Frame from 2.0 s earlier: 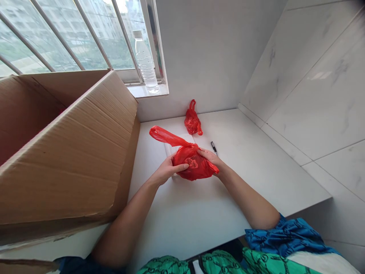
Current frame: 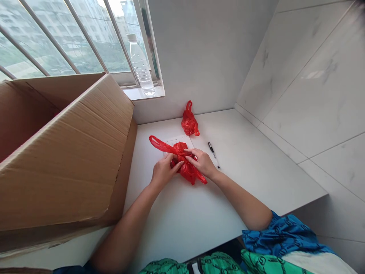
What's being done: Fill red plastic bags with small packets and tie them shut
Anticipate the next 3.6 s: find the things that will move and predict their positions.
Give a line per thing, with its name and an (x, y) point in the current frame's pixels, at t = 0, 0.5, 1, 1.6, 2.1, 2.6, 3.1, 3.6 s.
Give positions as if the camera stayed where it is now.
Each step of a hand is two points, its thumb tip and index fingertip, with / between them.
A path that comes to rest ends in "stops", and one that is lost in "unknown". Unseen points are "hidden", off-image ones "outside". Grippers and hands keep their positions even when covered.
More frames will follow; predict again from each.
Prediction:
left hand: (183, 162)/(177, 163) (180, 160)/(176, 164) (178, 161)/(175, 162) (180, 163)/(180, 166) (180, 159)/(181, 152) (184, 161)/(185, 149) (184, 161)/(185, 149) (178, 153)/(172, 163)
right hand: (187, 156)/(183, 152) (194, 150)/(192, 153) (194, 152)/(190, 149) (191, 152)/(188, 153) (190, 153)/(187, 143) (187, 159)/(186, 146) (186, 159)/(185, 147) (208, 141)/(203, 139)

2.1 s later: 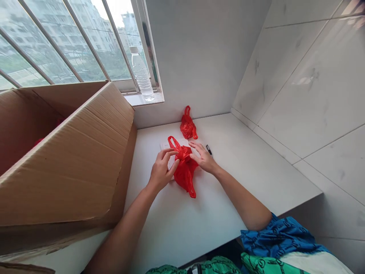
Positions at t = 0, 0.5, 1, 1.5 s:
left hand: (179, 161)/(180, 154) (183, 163)/(184, 151) (183, 163)/(185, 151) (178, 155)/(172, 165)
right hand: (190, 155)/(187, 145) (186, 161)/(185, 149) (185, 161)/(184, 149) (206, 144)/(202, 141)

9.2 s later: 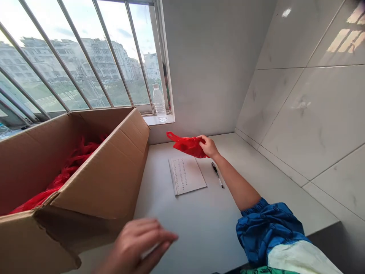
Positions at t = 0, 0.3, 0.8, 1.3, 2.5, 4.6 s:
red plastic bag: (190, 146) (188, 171) (192, 174) (191, 178) (193, 177) (203, 189)
left hand: (167, 247)/(181, 245) (177, 185)/(182, 182) (187, 169)/(189, 166) (185, 171)/(186, 174) (182, 172)/(185, 171) (194, 184)/(194, 190)
right hand: (200, 143)/(195, 140) (200, 170)/(196, 162) (196, 168)/(195, 164) (197, 170)/(196, 172) (204, 168)/(200, 167) (210, 187)/(204, 188)

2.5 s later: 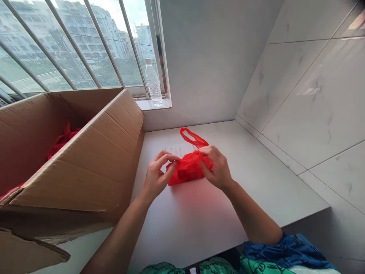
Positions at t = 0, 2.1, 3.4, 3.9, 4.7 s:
red plastic bag: (189, 167) (199, 178) (199, 183) (199, 183) (199, 180)
left hand: (176, 162)/(180, 160) (189, 173)/(189, 178) (188, 176)/(190, 170) (188, 177)/(191, 172) (189, 182)/(187, 185)
right hand: (200, 158)/(196, 156) (206, 176)/(200, 178) (199, 166)/(193, 165) (197, 168)/(193, 168) (202, 173)/(200, 174)

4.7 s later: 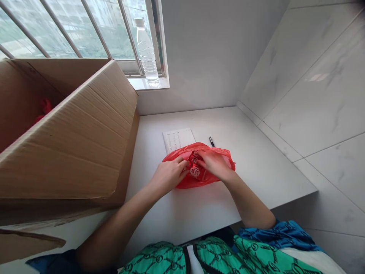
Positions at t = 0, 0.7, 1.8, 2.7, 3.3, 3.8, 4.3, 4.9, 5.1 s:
left hand: (187, 169)/(184, 171) (187, 155)/(186, 159) (184, 159)/(183, 162) (183, 163)/(185, 158) (186, 162)/(187, 155) (185, 159)/(190, 145) stops
right hand: (199, 160)/(197, 161) (196, 151)/(190, 153) (202, 148)/(199, 157) (203, 150)/(207, 159) (203, 150)/(205, 158) (204, 149)/(200, 156) (203, 150)/(201, 157) (203, 153)/(202, 159) (203, 154)/(201, 158)

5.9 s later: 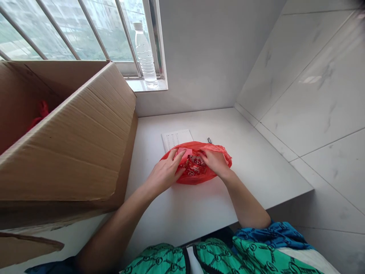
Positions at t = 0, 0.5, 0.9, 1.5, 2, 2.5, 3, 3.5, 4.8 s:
left hand: (185, 165)/(186, 150) (189, 166)/(194, 161) (181, 161)/(185, 158) (184, 160)/(185, 155) (184, 156)/(174, 164) (184, 156)/(176, 165) (185, 158)/(175, 167) (166, 155)/(168, 156) (156, 108)/(137, 79)
right hand: (200, 152)/(197, 155) (208, 158)/(202, 156) (200, 148)/(198, 150) unknown

